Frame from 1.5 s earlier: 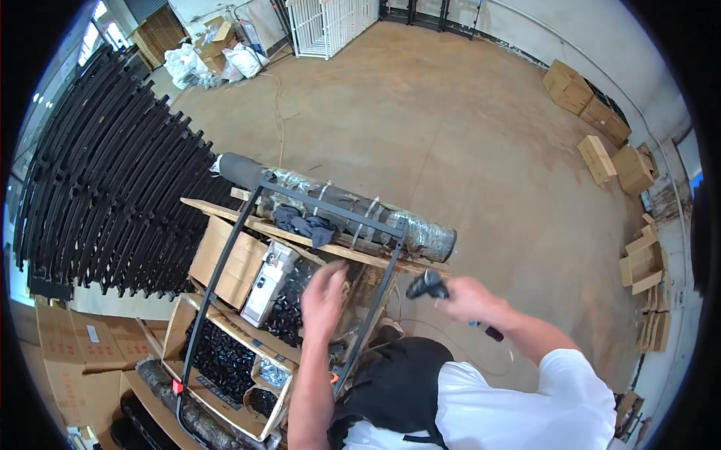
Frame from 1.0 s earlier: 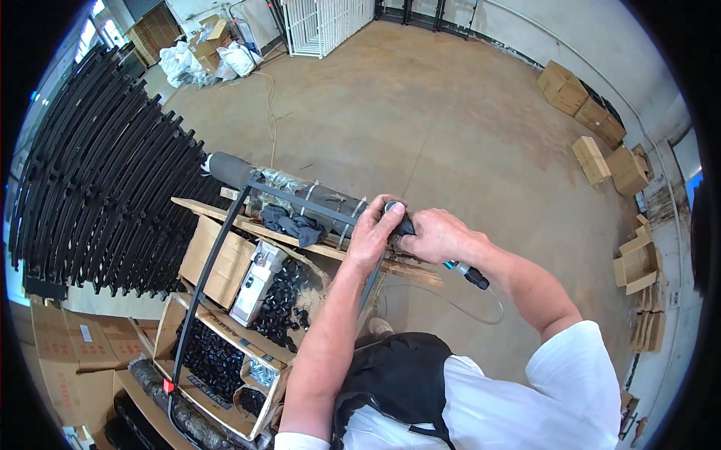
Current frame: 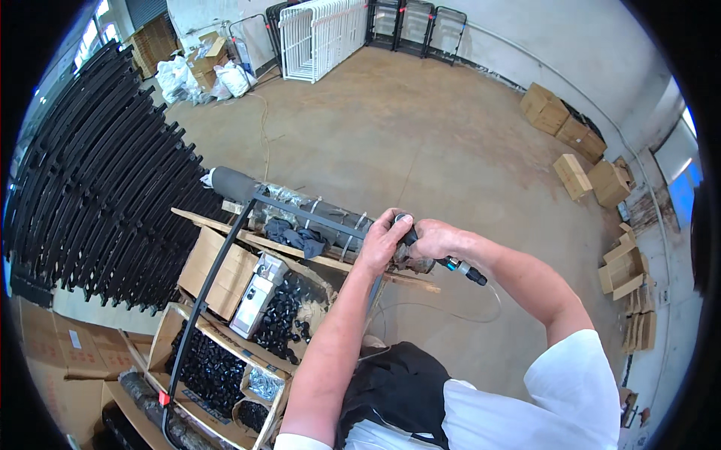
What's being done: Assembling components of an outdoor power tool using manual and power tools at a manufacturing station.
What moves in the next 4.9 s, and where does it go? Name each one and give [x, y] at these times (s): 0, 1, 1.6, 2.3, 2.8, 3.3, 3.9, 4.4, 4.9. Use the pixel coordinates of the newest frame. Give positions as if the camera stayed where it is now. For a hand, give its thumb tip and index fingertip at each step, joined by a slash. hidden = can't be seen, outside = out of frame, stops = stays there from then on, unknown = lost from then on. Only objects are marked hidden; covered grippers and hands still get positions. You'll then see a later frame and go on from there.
black pneumatic drill: [408, 233] [232, 168] [239, 175] [218, 203] [211, 414] [208, 419] [205, 416] stops
left hand: [407, 219]/[411, 220] [223, 157]/[231, 157] [230, 163]/[236, 161] [191, 219]/[214, 218] [211, 410]/[222, 413] [202, 415]/[209, 417] [201, 413]/[209, 416] stops
right hand: [414, 257]/[421, 255] [239, 179]/[250, 180] [243, 188]/[256, 189] [225, 226]/[230, 209] [248, 419]/[217, 407] [233, 425]/[209, 410] [232, 423]/[207, 407] [231, 420]/[203, 402] [228, 421]/[211, 414]

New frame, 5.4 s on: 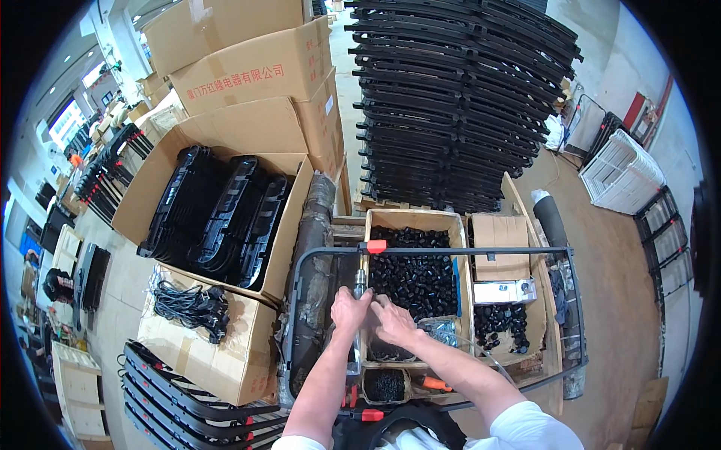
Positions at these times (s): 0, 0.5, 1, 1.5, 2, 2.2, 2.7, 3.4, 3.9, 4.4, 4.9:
black pneumatic drill: [362, 291] [378, 296] [377, 293] [377, 290] [376, 286] [377, 285] [377, 288] [378, 359] outside [360, 437] [360, 430]
left hand: [369, 293]/[350, 298] [385, 294]/[365, 299] [385, 292]/[365, 296] [386, 289]/[365, 291] [386, 285]/[365, 284] [387, 284]/[366, 285] [388, 289]/[366, 288] [391, 362]/[380, 364] [378, 448]/[374, 448] [365, 436]/[360, 437] [367, 431]/[358, 428]
right hand: [379, 326]/[375, 307] [392, 329]/[395, 299] [390, 329]/[395, 301] [391, 326]/[396, 293] [392, 321]/[394, 288] [396, 318]/[391, 295] [394, 324]/[391, 302] [402, 400]/[400, 373] outside outside/[374, 438] outside/[375, 431]

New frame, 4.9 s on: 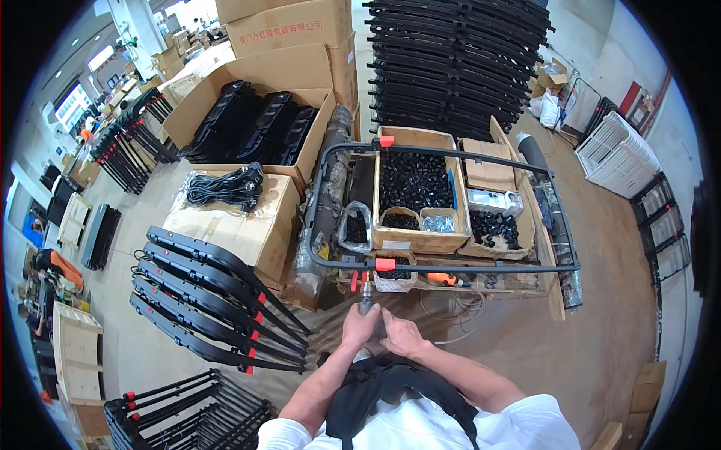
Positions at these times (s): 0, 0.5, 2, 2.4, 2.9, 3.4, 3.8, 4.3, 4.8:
black pneumatic drill: [370, 308] [368, 303] [380, 312] [381, 308] [381, 304] [381, 313] [408, 333] [511, 289] [517, 283]
left hand: [377, 306]/[367, 311] [375, 302]/[361, 305] [388, 309]/[380, 315] [388, 306]/[378, 310] [389, 302]/[378, 307] [389, 311]/[382, 316] [408, 331]/[400, 332] [486, 270]/[482, 272] [468, 262]/[456, 252]
right hand: [381, 341]/[384, 309] [382, 337]/[380, 316] [392, 343]/[395, 315] [394, 340]/[398, 310] [395, 337]/[395, 316] [393, 343]/[395, 327] [416, 359]/[416, 335] [502, 304]/[510, 295] [516, 301]/[516, 304]

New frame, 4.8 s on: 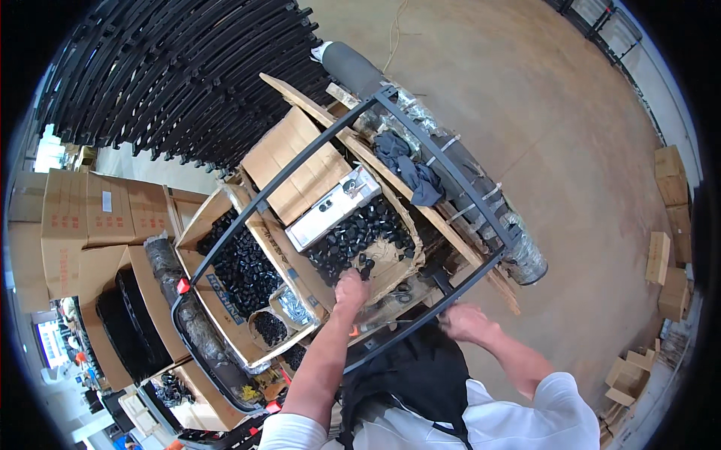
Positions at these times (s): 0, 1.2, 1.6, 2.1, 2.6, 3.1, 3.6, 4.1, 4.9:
small black plastic cap: hidden [373, 90] [390, 88] [386, 92] [371, 88] [361, 90] [359, 91] [358, 93] [348, 93]
small black plastic cap: hidden [435, 276] [486, 274] [526, 271] [508, 261] [508, 255] [514, 259] stops
left hand: [371, 281]/[353, 275] [358, 102]/[359, 90] [366, 105]/[375, 91] [363, 99]/[374, 92] [369, 99]/[375, 88] [372, 96]/[373, 87] stops
right hand: [443, 323]/[448, 318] [425, 286]/[420, 271] [475, 283]/[472, 268] [522, 280]/[527, 266] [512, 275]/[512, 257] [505, 258]/[517, 247] [507, 269]/[523, 261] [505, 258]/[523, 247] [523, 274]/[527, 265]

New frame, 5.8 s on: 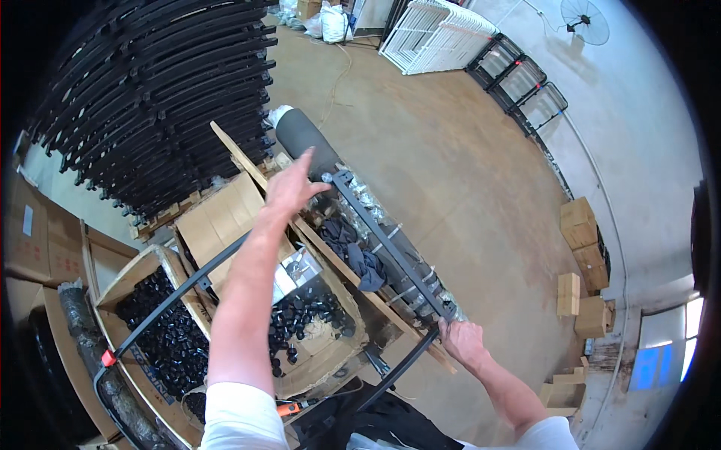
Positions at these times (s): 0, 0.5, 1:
left hand: [304, 178]/[293, 149] [271, 173]/[256, 147] [303, 172]/[285, 163]

